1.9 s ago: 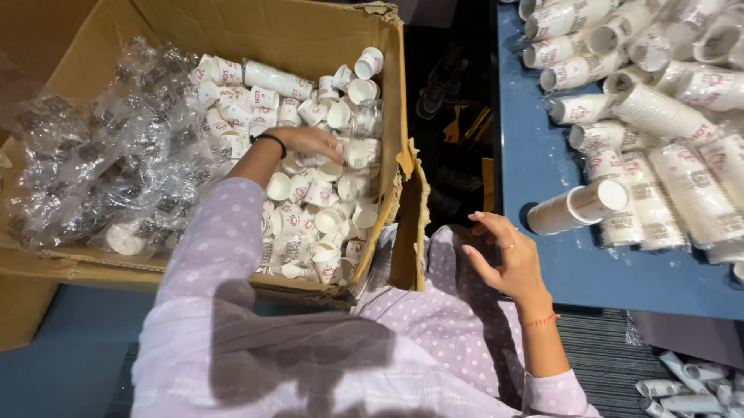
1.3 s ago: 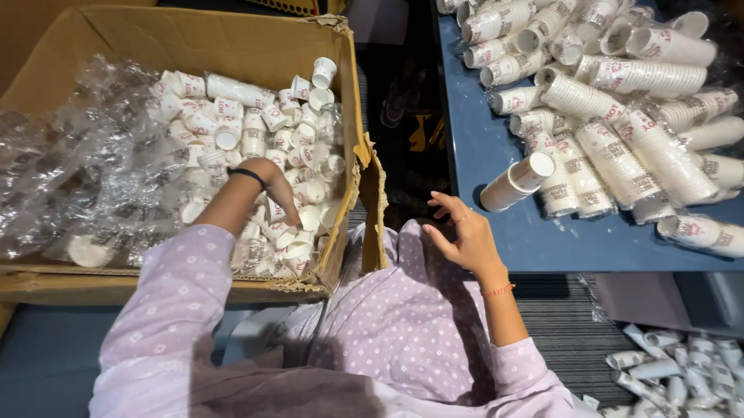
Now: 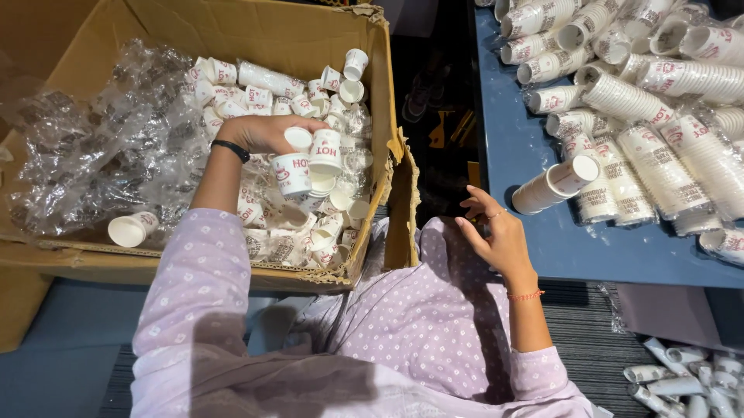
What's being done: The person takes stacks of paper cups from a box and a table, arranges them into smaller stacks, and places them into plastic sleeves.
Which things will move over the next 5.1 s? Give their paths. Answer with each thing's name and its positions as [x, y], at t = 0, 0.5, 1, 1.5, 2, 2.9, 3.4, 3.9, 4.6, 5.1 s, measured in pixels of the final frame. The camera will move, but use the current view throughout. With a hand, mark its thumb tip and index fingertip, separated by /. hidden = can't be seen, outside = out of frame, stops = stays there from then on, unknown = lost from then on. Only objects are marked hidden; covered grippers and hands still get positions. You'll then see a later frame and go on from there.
bunch of nested paper cups: hidden hidden hidden hidden [318, 225] [314, 181] [382, 171] [416, 200] [407, 201] [409, 210]
white printed paper cup: hidden hidden hidden hidden hidden hidden [421, 184] [448, 218] [594, 166] [559, 167]
white printed paper cup: hidden hidden hidden hidden hidden hidden [401, 139] [431, 172] [424, 174] [427, 183]
left hand: [303, 162]/[333, 139] [293, 152]/[311, 129] [326, 175]/[324, 171] [316, 235]/[335, 212] [314, 224]/[342, 210] [313, 178]/[334, 162] [383, 167]/[402, 125] [416, 187]/[434, 162] [407, 194]/[425, 167] [409, 198]/[428, 171]
right hand: [458, 218]/[471, 185] [462, 211]/[469, 185] [462, 211]/[467, 187] [463, 211]/[470, 186] [466, 211]/[492, 175] [472, 208]/[507, 173] [453, 220]/[478, 189] [429, 232]/[454, 205] [572, 166]/[614, 151] [571, 165]/[610, 157]

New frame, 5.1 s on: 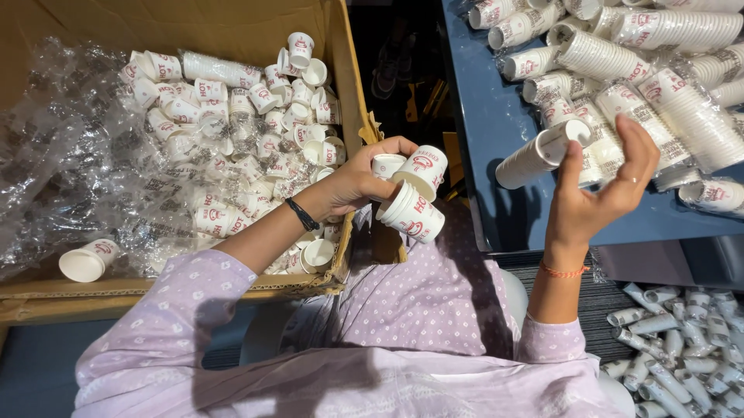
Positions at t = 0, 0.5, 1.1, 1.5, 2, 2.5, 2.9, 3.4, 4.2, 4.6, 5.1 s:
bunch of nested paper cups: [406, 203] [408, 211] [391, 157] [344, 112] [336, 109] [309, 104] [289, 98] [276, 94] hidden hidden hidden
white printed paper cup: [422, 172] [424, 180] [609, 119] [595, 117] [602, 120] [559, 137] stops
clear plastic sleeve: hidden hidden hidden hidden hidden hidden hidden hidden [232, 144] [262, 66] [431, 76]
left hand: [405, 192]/[420, 158] [409, 203]/[429, 164] [384, 155]/[387, 130] [337, 107]/[327, 86] [330, 107]/[319, 89] [312, 101]/[298, 82] [294, 101]/[288, 83] [279, 94]/[268, 81] [268, 163]/[281, 155] [253, 83]/[243, 84] [387, 80]/[395, 74]
right hand: [574, 137]/[619, 125] [441, 197]/[451, 164] [588, 141]/[642, 119] [582, 148]/[616, 122] [582, 143]/[620, 124] [560, 157]/[586, 150] [451, 194]/[451, 188] [436, 195]/[438, 181] [437, 193]/[440, 178] [438, 191]/[439, 179] [482, 174]/[481, 166]

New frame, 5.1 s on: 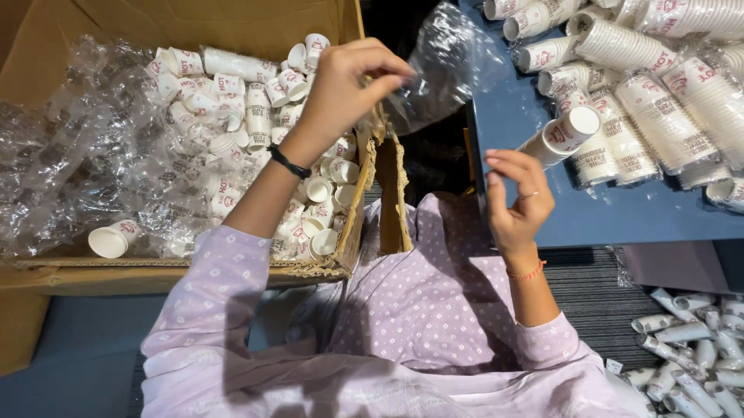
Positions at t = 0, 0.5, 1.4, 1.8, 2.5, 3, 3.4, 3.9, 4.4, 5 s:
tall stack of paper cups: [558, 137] [558, 137] [558, 137] [558, 137] [558, 137] [558, 137] [550, 139] [543, 130] [546, 122] [540, 130]
clear plastic sleeve: [442, 70] [491, 217] [665, 85] [644, 83] [623, 102] [567, 110] [554, 116] [541, 123] [540, 123] [534, 134]
left hand: [398, 74]/[406, 69] [502, 130]/[528, 130] [543, 98]/[553, 106] [545, 108]/[550, 107] [545, 133]/[548, 126] [503, 163]/[514, 136] [510, 168]/[535, 124] [540, 151]/[536, 118] [527, 168]/[528, 95] [516, 160]/[536, 120]
right hand: [493, 170]/[492, 161] [562, 152]/[577, 147] [615, 111]/[609, 111] [615, 106]/[608, 113] [590, 133]/[585, 132] [557, 147]/[559, 143] [532, 156]/[576, 127] [498, 185]/[555, 143] [527, 177]/[555, 147] [533, 180]/[554, 158]

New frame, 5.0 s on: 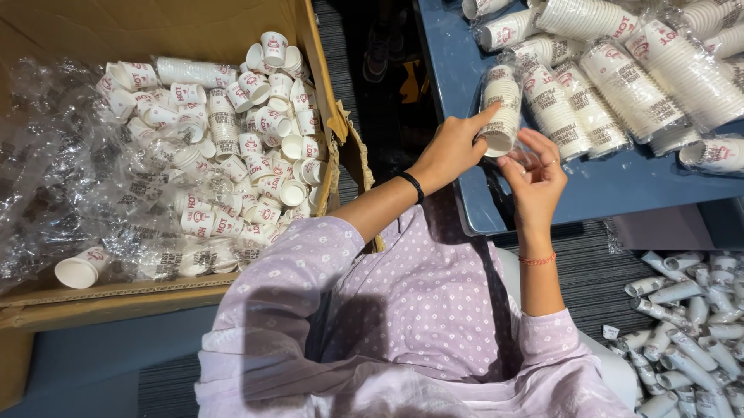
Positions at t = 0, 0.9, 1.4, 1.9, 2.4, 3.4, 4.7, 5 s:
tall stack of paper cups: [500, 110] [511, 121] [511, 118] [501, 112] [501, 116] [503, 119] [722, 50] outside
clear plastic sleeve: [500, 113] [511, 124] [513, 123] [501, 114] [501, 116] [503, 119] [722, 50] outside
left hand: [485, 141]/[501, 98] [496, 160]/[510, 121] [510, 174]/[540, 149] [497, 147]/[509, 138] [514, 165]/[524, 142] [508, 169]/[524, 145] [514, 194]/[542, 169] [498, 185]/[488, 186]
right hand: [503, 161]/[521, 136] [516, 160]/[529, 157] [524, 158]/[540, 150] [512, 156]/[517, 153] [518, 161]/[536, 160] [510, 166]/[530, 160] outside outside

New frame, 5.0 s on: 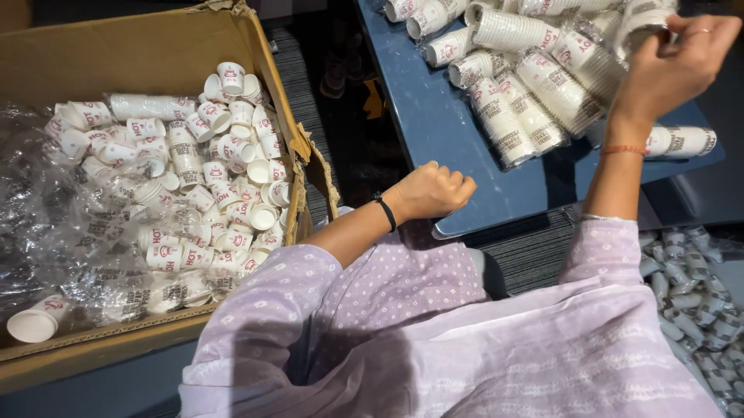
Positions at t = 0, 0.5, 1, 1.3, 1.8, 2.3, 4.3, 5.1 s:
tall stack of paper cups: [645, 21] [592, 11] [594, 14] hidden hidden hidden hidden hidden
clear plastic sleeve: [645, 21] [592, 11] [594, 14] hidden hidden hidden hidden hidden
short stack of paper cups: hidden hidden hidden hidden hidden [235, 122] [425, 166] [422, 171]
left hand: [459, 188]/[450, 191] [471, 185]/[453, 192] [478, 138]/[451, 149] [281, 80]/[264, 91] [247, 188]/[248, 131] [250, 141]/[240, 117] [277, 76]/[266, 81] [255, 208]/[255, 198]
right hand: [666, 40]/[673, 35] [591, 29]/[603, 4] [577, 81]/[582, 51] [529, 141]/[523, 132] [416, 191]/[412, 184] [422, 179]/[420, 178] [426, 173]/[446, 136] [431, 169]/[455, 137]

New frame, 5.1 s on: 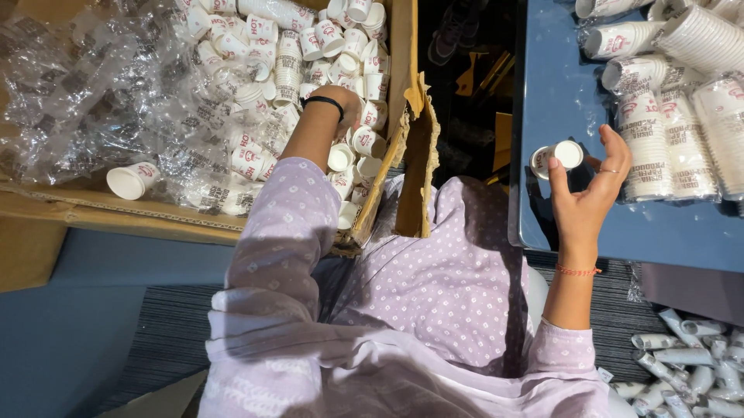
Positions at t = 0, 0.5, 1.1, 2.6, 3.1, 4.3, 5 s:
short stack of paper cups: [557, 158] [560, 159] [564, 161] [593, 154] [593, 154] [574, 161] [577, 156]
white printed paper cup: hidden hidden [325, 38] [620, 171] [602, 148] [580, 158] hidden
white printed paper cup: hidden hidden hidden [550, 188] [529, 153] [589, 154] [589, 152]
left hand: [343, 136]/[345, 127] [355, 156]/[357, 147] [341, 75]/[341, 66] [591, 164]/[591, 171] [550, 122]/[544, 144] [507, 11]/[522, 70] [359, 107]/[375, 66]
right hand: [552, 159]/[602, 133] [556, 160]/[605, 134] [561, 160]/[607, 135] [567, 186]/[648, 165] [588, 158]/[628, 142] [564, 167]/[598, 146] [565, 166]/[650, 146]

